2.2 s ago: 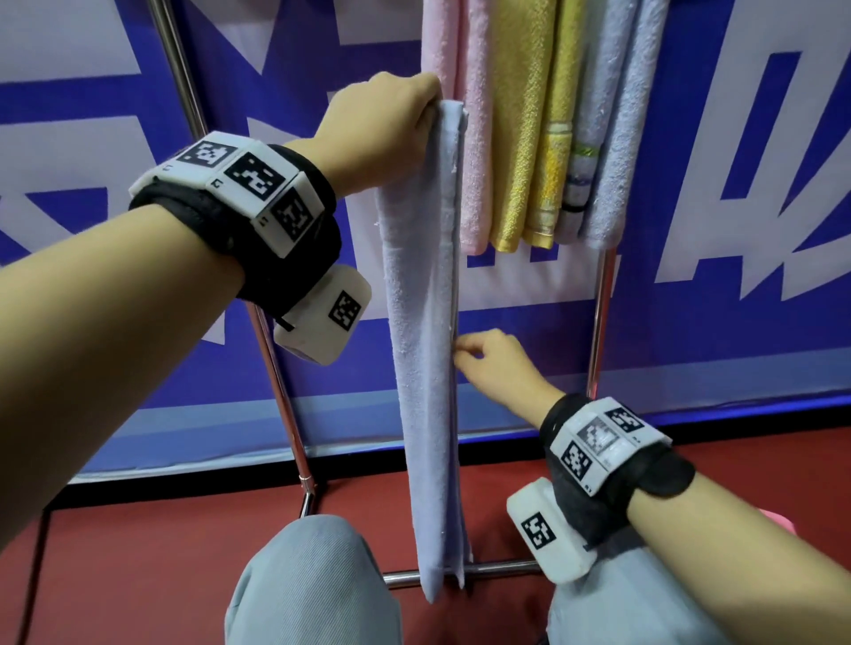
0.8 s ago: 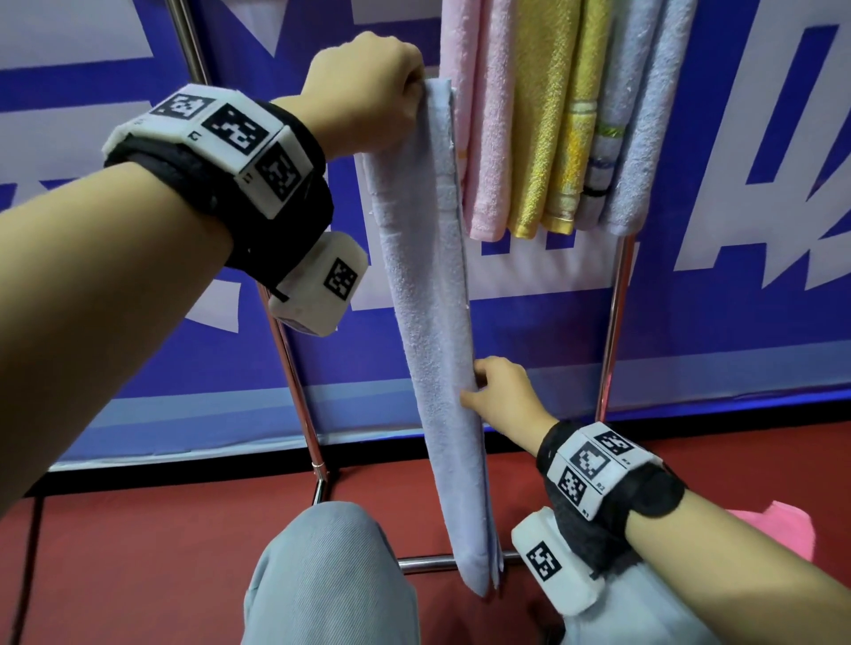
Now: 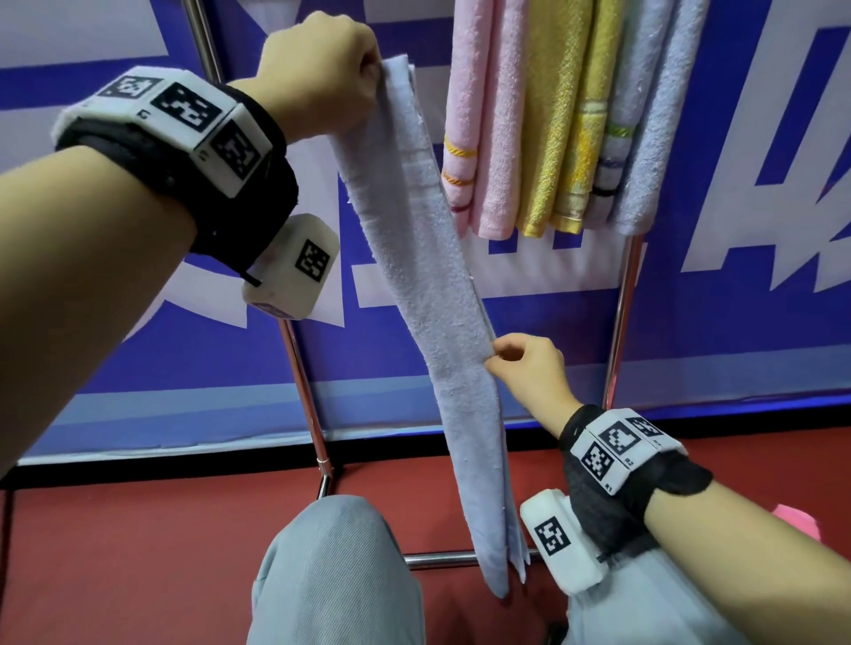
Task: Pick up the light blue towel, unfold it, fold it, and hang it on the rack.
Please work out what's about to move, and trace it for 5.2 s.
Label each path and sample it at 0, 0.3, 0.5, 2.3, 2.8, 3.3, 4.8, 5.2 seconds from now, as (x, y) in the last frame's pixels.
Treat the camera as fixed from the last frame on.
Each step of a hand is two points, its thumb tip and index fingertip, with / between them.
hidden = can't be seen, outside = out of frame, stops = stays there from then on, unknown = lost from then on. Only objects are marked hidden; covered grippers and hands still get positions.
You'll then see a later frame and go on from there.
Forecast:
light blue towel: (452, 339) (455, 340) (445, 337) (376, 17) outside outside (419, 74) (432, 57)
left hand: (369, 62)/(361, 67) (306, 81)/(304, 88) (244, 86)/(239, 94) unknown
right hand: (488, 359)/(486, 351) (489, 353)/(508, 358) (475, 330)/(502, 339) outside outside outside outside outside

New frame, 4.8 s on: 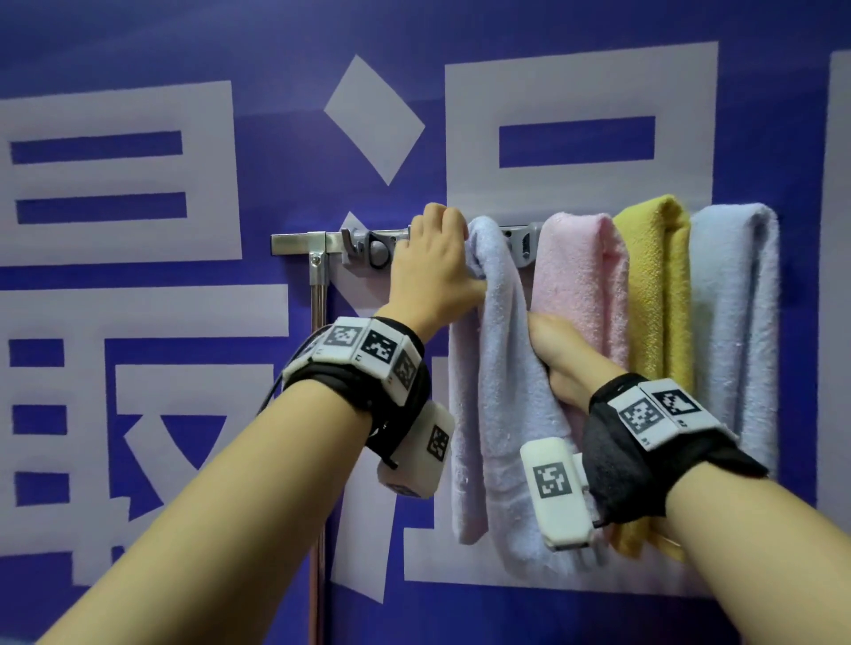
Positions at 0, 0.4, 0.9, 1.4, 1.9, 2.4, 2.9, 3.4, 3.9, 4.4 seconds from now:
light blue towel: (500, 392) (512, 381) (511, 384) (496, 394) (493, 380) (478, 367) (485, 361) (487, 362) (476, 382) (483, 388)
left hand: (488, 265)/(460, 236) (469, 234)/(465, 223) (467, 251)/(455, 249) (475, 244)/(478, 208) (470, 257)/(473, 262) (493, 443)/(487, 442) (474, 503)/(480, 500) (480, 502)/(487, 494) (480, 308)/(465, 279) (466, 274)/(492, 235)
right hand: (493, 314)/(488, 330) (510, 310)/(505, 322) (506, 317)/(503, 324) (508, 312)/(488, 323) (499, 347)/(479, 371) (493, 478)/(480, 459) (513, 461)/(492, 463) (513, 461)/(487, 463) (477, 275)/(474, 248) (504, 273)/(477, 256)

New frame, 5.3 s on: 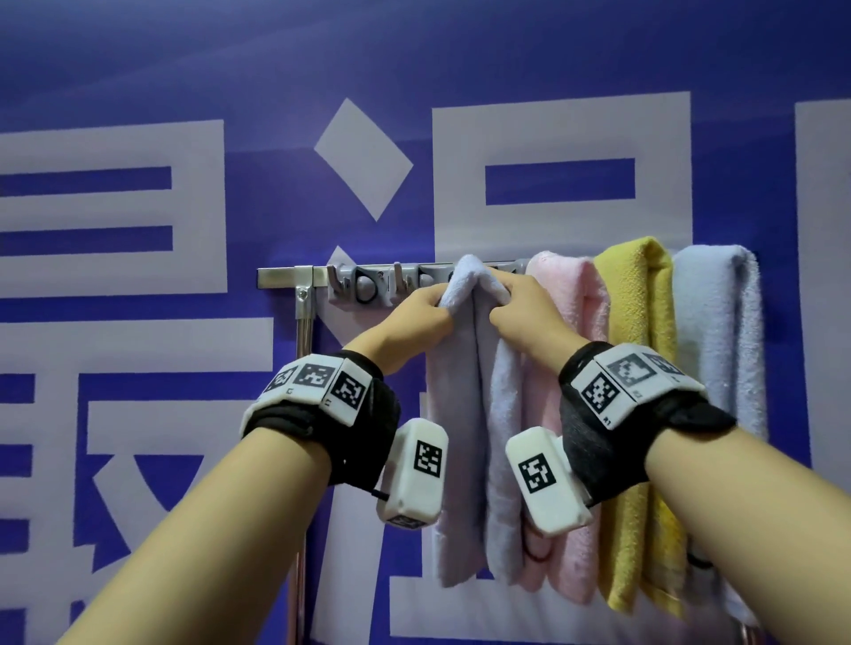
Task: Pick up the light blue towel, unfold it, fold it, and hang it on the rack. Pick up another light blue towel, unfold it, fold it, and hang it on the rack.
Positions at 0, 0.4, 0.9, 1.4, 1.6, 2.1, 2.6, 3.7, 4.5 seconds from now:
light blue towel: (473, 412) (474, 419) (478, 397) (475, 387) (472, 387) (468, 390) (462, 406) stops
left hand: (451, 313)/(476, 316) (464, 389)/(482, 387) (462, 469)/(475, 472) (453, 581)/(470, 579) (444, 583)/(462, 586) (462, 582)/(471, 587) (428, 482)/(436, 484) outside outside
right hand: (500, 312)/(464, 297) (477, 379)/(474, 376) (477, 452)/(487, 455) (492, 531)/(498, 542) (499, 549)/(500, 561) (489, 578)/(482, 568) (525, 534)/(501, 536) outside outside

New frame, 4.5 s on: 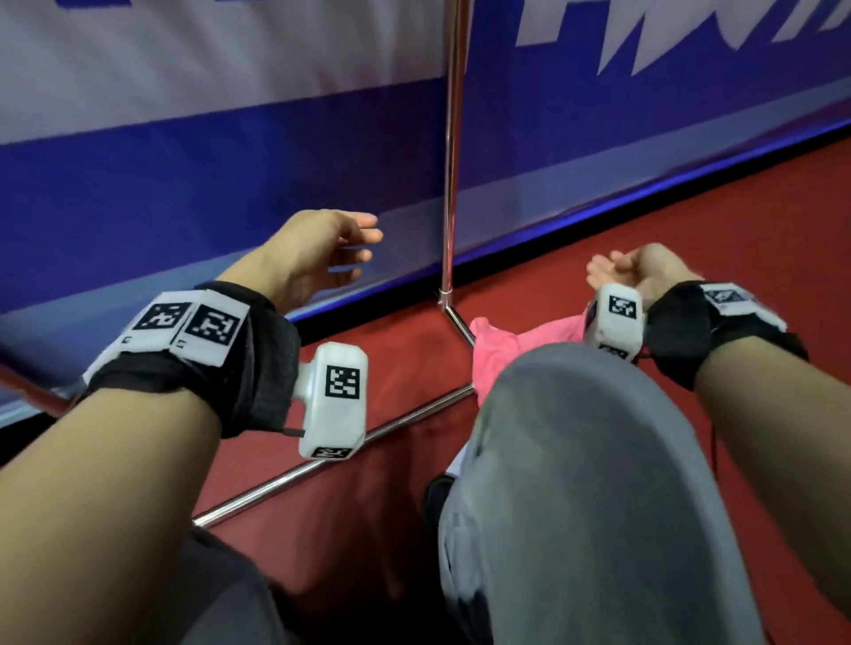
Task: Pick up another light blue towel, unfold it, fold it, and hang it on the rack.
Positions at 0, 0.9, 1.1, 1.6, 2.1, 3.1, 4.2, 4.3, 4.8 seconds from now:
light blue towel: hidden hidden hidden (671, 595) (597, 470) (281, 329) (267, 322) (279, 321) (270, 357)
left hand: (355, 234)/(380, 222) (371, 264)/(391, 261) (369, 277)/(388, 275) (373, 286)/(387, 280) (377, 263)/(396, 258) (211, 206)/(191, 218) (201, 243)/(186, 252) (215, 274)/(197, 280) (169, 211)/(194, 206)
right hand: (621, 277)/(615, 261) (493, 455)/(499, 446) (501, 455)/(497, 431) (499, 425)/(503, 423) (518, 333)/(518, 332) (314, 160)/(297, 162) (269, 143)/(290, 169) (294, 112)/(309, 149) (278, 212)/(281, 234)

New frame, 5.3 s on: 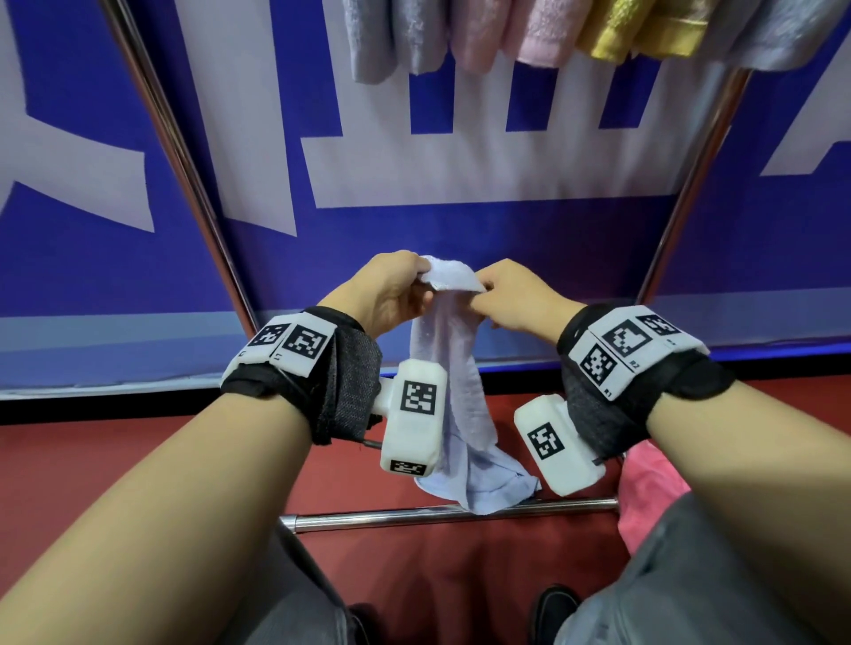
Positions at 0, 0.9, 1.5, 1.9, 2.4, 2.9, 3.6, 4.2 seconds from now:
light blue towel: (463, 392) (469, 377) (467, 351) (491, 351) (489, 308) (513, 270) (531, 294) (526, 424)
left hand: (423, 269)/(434, 268) (410, 241)/(428, 236) (309, 215)/(320, 203) (335, 213)/(334, 213) (231, 134)/(258, 126) outside outside (427, 150)/(437, 165)
right hand: (468, 304)/(475, 317) (473, 314)/(479, 308) (576, 287)/(572, 287) (658, 241)/(647, 241) (736, 139)/(705, 118) outside outside (643, 111)/(659, 159)

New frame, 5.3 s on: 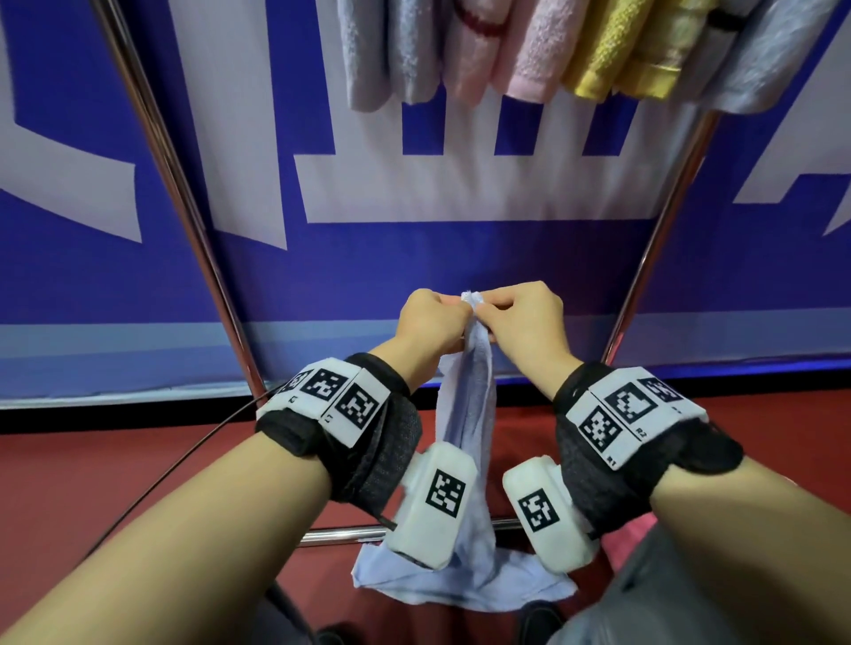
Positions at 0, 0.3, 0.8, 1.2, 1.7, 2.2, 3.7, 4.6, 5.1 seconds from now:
light blue towel: (472, 459) (476, 465) (475, 472) (475, 467) (496, 460) (500, 453) (508, 439) (495, 446) (499, 439)
left hand: (471, 308)/(482, 326) (479, 311)/(476, 327) (453, 303)/(483, 320) (455, 289)/(487, 291) (489, 358)/(519, 351) (502, 376)/(529, 344) (451, 279)/(445, 284) (408, 269)/(417, 267) (391, 265)/(408, 255)
right hand: (469, 289)/(469, 314) (477, 300)/(479, 310) (480, 306)/(481, 316) (504, 306)/(496, 313) (545, 281)/(531, 276) (555, 271)/(542, 263) (597, 283)/(586, 273) (579, 310)/(574, 292) (596, 277)/(597, 260)

